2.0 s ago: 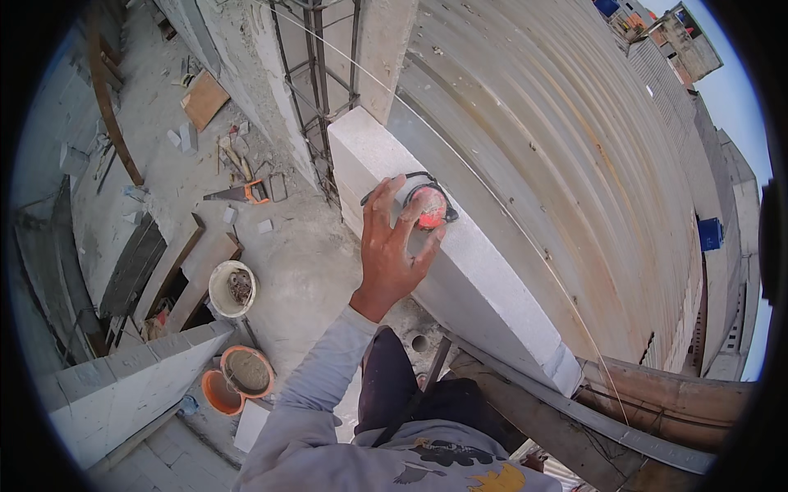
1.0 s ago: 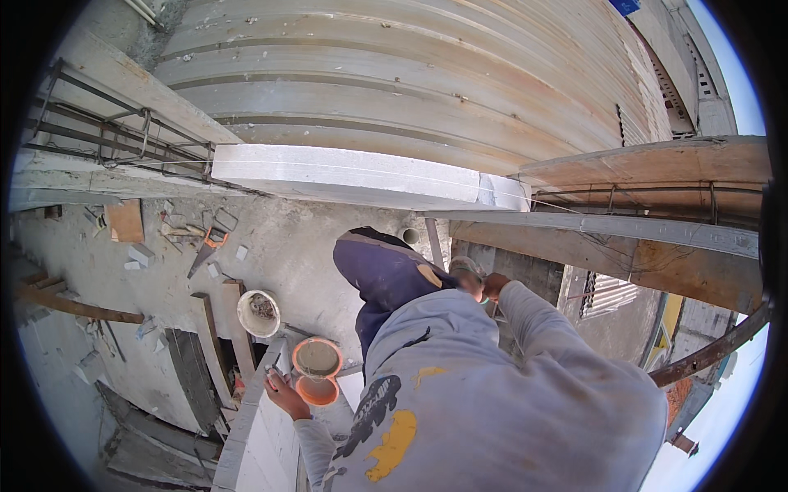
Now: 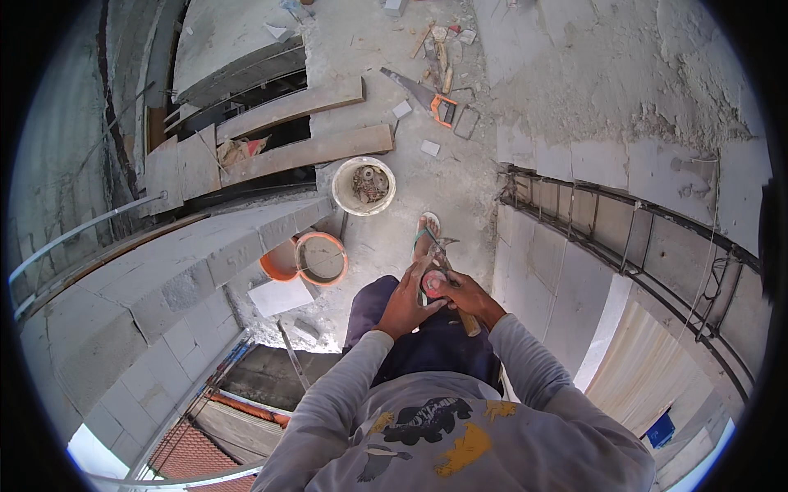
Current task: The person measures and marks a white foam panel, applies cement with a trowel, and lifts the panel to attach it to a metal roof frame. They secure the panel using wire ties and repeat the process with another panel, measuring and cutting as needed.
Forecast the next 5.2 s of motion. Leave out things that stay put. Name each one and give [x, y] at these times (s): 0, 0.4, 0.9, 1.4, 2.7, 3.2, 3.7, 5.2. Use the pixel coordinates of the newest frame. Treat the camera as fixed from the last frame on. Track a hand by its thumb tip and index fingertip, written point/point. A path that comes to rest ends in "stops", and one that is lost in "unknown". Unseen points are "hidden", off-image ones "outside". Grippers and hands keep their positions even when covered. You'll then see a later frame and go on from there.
red and black tape measure: [433, 283] [389, 291] [339, 324] [334, 324] hidden hidden hidden hidden
hammer with wooden handle: [453, 288] [410, 284] [370, 248] [348, 229] [363, 234] stops
cement trowel: [445, 68] [445, 68] [445, 68] [445, 68] [445, 68] [452, 62] [469, 99] [443, 296]
left hand: [440, 305]/[423, 262] [378, 291]/[387, 290] [337, 318]/[337, 322] [338, 319]/[331, 318] [363, 312]/[361, 313] [377, 280]/[371, 288] [361, 217]/[363, 218] [363, 190]/[367, 201]
right hand: [435, 282]/[433, 283] [387, 292]/[407, 279] [373, 260]/[370, 245] [357, 231]/[347, 225] [442, 148]/[441, 148] [444, 88]/[457, 83] [470, 117]/[479, 109] [432, 330]/[437, 325]

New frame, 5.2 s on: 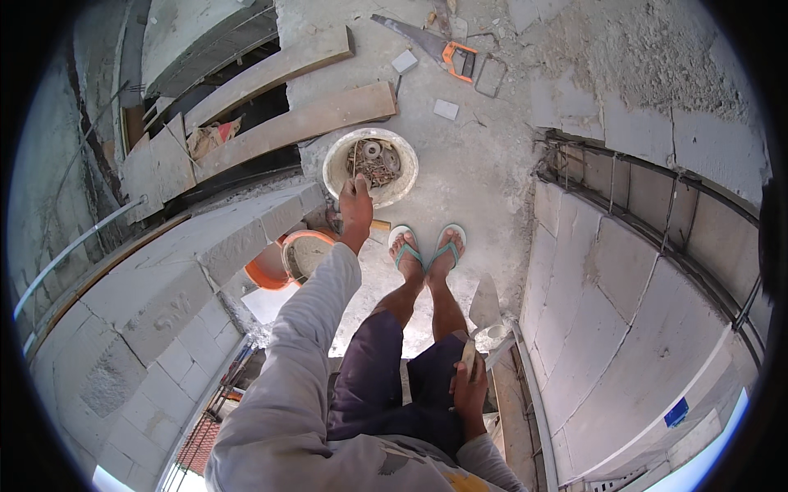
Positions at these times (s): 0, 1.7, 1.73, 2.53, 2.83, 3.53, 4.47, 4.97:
cement trowel: [479, 322] [450, 314] [452, 309] [320, 269] [327, 247] [327, 247] hidden hidden
white bucket of nails: [371, 169] [270, 327] [267, 327] [263, 323] [263, 323] hidden hidden hidden
left hand: [359, 171]/[367, 185] [289, 347]/[286, 344] [295, 348]/[292, 345] [391, 414]/[394, 408] [385, 406]/[388, 399] [342, 318]/[353, 306] [121, 14]/[132, 14] unknown
right hand: [462, 363]/[468, 352] [458, 351]/[468, 334] [458, 344]/[467, 327] [340, 296]/[327, 286] [388, 291]/[381, 269] [503, 192]/[504, 176] outside outside

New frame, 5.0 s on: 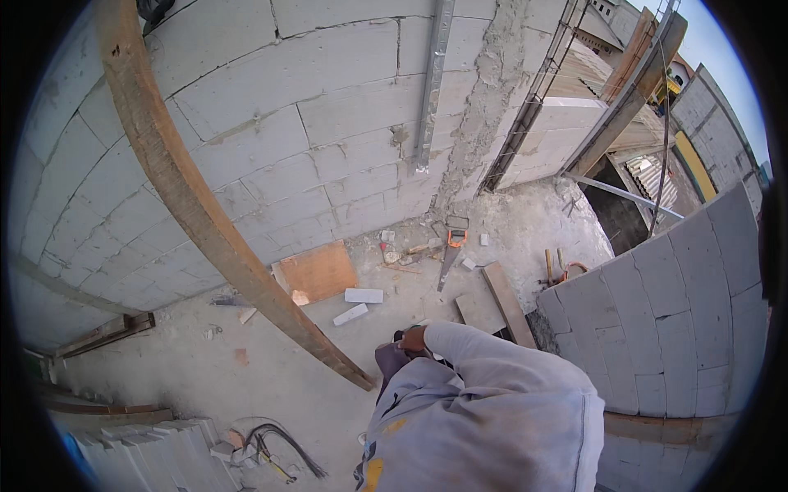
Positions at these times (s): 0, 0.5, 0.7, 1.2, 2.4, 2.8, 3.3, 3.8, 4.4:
left hand: [350, 475]/[343, 477] outside outside outside outside outside outside outside outside
right hand: [399, 347]/[405, 345] [341, 414]/[349, 409] [309, 451]/[314, 448] [264, 477]/[269, 473] outside outside [285, 491]/outside [251, 490]/[262, 488] outside

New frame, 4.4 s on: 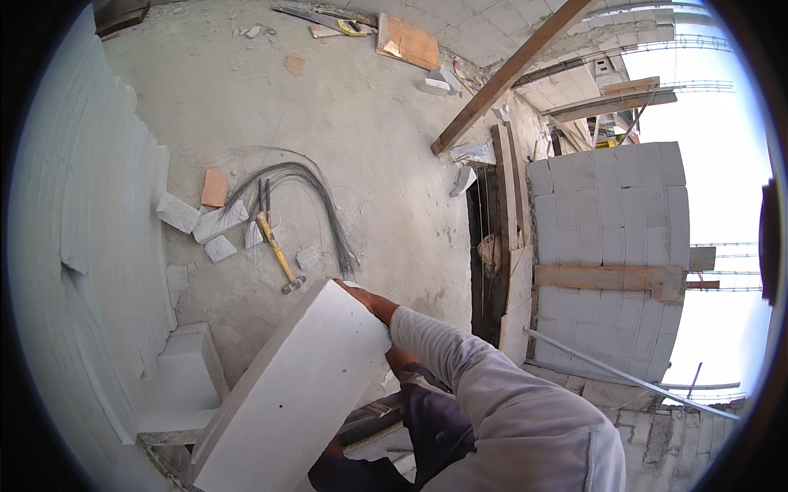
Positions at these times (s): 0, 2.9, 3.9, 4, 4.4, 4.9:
white foam block: [295, 394] [587, 105] [585, 121] [587, 123] [577, 135] [546, 152]
white foam block: [256, 369] [596, 94] [593, 117] [594, 120] [585, 135] [554, 150]
left hand: [267, 368]/[273, 358] [547, 39]/[541, 45] [573, 79]/[569, 84] [577, 84]/[573, 88] [572, 99]/[569, 104] [546, 115]/[542, 120]
right hand: [332, 283]/[322, 299] [621, 143]/[611, 139] [608, 153]/[601, 150] [609, 160]/[602, 156] [596, 174]/[590, 171] [564, 185]/[559, 183]

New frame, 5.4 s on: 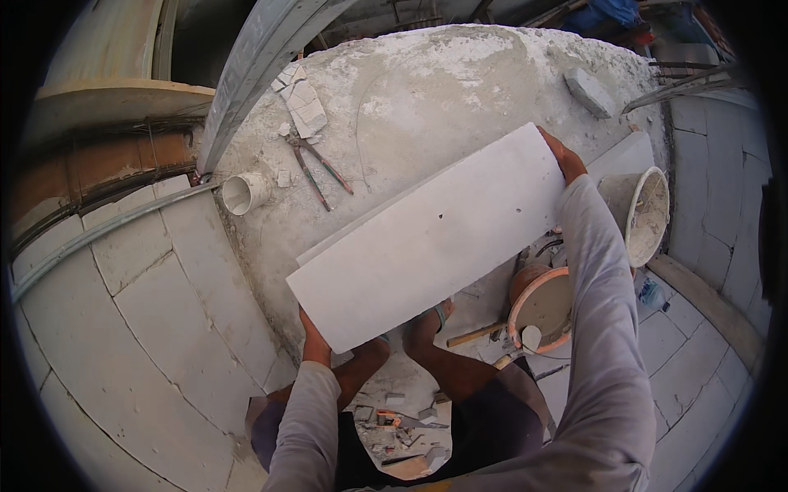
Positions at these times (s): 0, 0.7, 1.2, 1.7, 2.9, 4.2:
cement trowel: [523, 346] [523, 346] [519, 343] [530, 342] [527, 329] [510, 246]
white foam block: [431, 236] [422, 270] [451, 410] [553, 416] [424, 367] [358, 341]
white foam block: [400, 203] [443, 214] [475, 223] stops
left hand: [308, 292]/[327, 280] [228, 355]/[248, 325] outside outside outside outside/[150, 428]
right hand: [531, 128]/[516, 143] [556, 140]/[538, 159] [499, 352]/[519, 354] [506, 367]/[502, 370] [521, 358]/[521, 352] [502, 320]/[516, 292]

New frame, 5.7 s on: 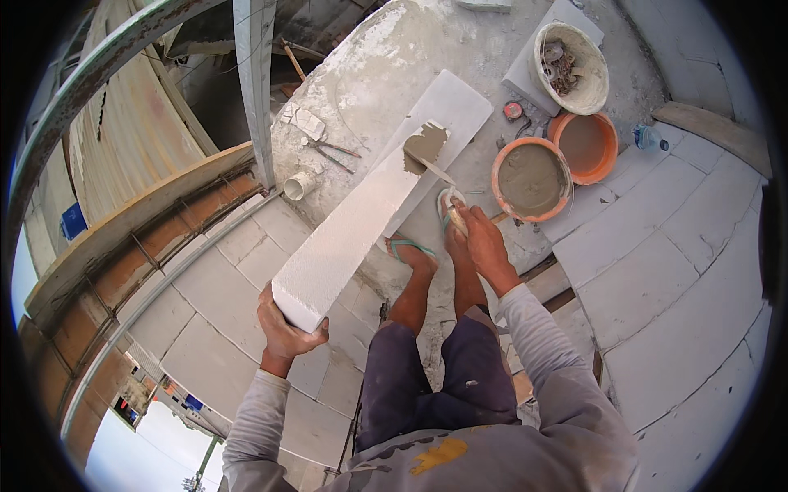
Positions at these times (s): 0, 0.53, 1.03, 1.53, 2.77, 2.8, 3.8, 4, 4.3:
cement trowel: [435, 171] [533, 199] [494, 207] [429, 204] [388, 251] [388, 238] [400, 235] [417, 177] [451, 148]
white foam block: [359, 224] [361, 218] [351, 234] [343, 243] [345, 245] [345, 243] [334, 226] [340, 225] [340, 221]
left hand: [325, 317]/[282, 276] [322, 316]/[274, 277] [322, 320]/[273, 280] [318, 315]/[278, 279] [329, 319]/[288, 283] [328, 319]/[286, 283] [328, 305]/[280, 276] [326, 307]/[279, 277] [310, 312]/[265, 283]
right hand: [457, 232]/[457, 203] [532, 212]/[539, 213] [510, 246]/[514, 237] [460, 258]/[461, 237] [444, 274]/[426, 257] [444, 263]/[425, 245] [420, 297]/[415, 270] [442, 242]/[442, 210] [475, 198]/[472, 171]

